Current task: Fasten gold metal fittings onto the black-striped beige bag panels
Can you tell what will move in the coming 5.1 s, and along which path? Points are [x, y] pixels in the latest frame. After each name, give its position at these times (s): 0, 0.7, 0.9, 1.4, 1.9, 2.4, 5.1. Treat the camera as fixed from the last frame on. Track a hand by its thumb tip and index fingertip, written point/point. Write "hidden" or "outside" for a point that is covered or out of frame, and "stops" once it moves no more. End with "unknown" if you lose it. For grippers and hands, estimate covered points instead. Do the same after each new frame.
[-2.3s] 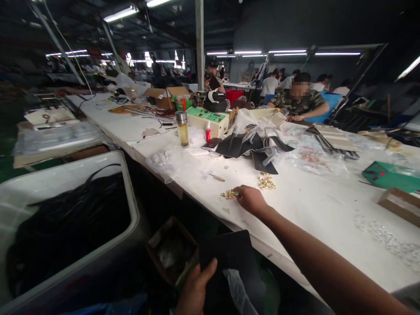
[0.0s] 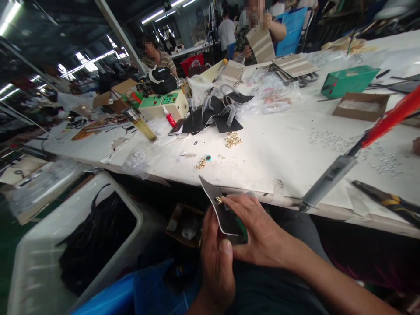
black-striped beige bag panel with black reverse: [224, 213] [242, 225] [245, 219] [248, 203] [245, 210] [248, 214] hidden
gold metal fitting: [219, 200] [237, 214] [242, 209] hidden hidden hidden hidden
left hand: [227, 238]/[221, 208] [228, 216]/[218, 198] [238, 218]/[232, 210] [239, 205]/[235, 202] [243, 182]/[242, 176] [245, 183]/[243, 175] unknown
right hand: [229, 238]/[219, 202] [252, 231]/[240, 210] [255, 222]/[242, 206] [245, 207]/[246, 215] [249, 181]/[253, 188] [250, 181]/[253, 186] unknown

